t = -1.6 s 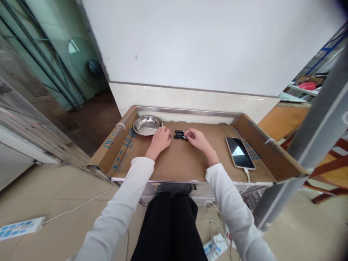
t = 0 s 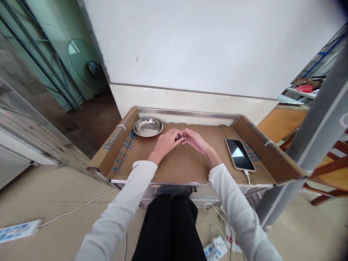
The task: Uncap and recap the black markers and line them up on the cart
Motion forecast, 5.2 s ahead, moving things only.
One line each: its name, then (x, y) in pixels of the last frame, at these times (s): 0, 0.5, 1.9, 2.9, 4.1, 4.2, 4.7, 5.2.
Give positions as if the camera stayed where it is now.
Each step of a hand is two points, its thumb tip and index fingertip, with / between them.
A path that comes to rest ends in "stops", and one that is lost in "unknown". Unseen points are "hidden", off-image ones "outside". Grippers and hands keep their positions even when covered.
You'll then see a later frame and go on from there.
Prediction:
black marker: (179, 136) (179, 128) (183, 145) (183, 141) hidden hidden (181, 142) (181, 142)
red marker: hidden hidden hidden hidden (178, 142) (180, 141) (178, 139) (182, 148)
left hand: (183, 139)/(179, 136) (178, 132)/(176, 125) (180, 147)/(182, 148) (182, 143)/(180, 140) (180, 145)/(177, 134) (178, 142)/(176, 133) (173, 140)/(174, 134) (178, 152)/(181, 151)
right hand: (187, 130)/(182, 133) (188, 130)/(187, 128) (194, 133)/(194, 132) (187, 143)/(187, 144) (184, 141)/(181, 140) (184, 141)/(183, 140) (187, 139)/(184, 139) (187, 146)/(184, 144)

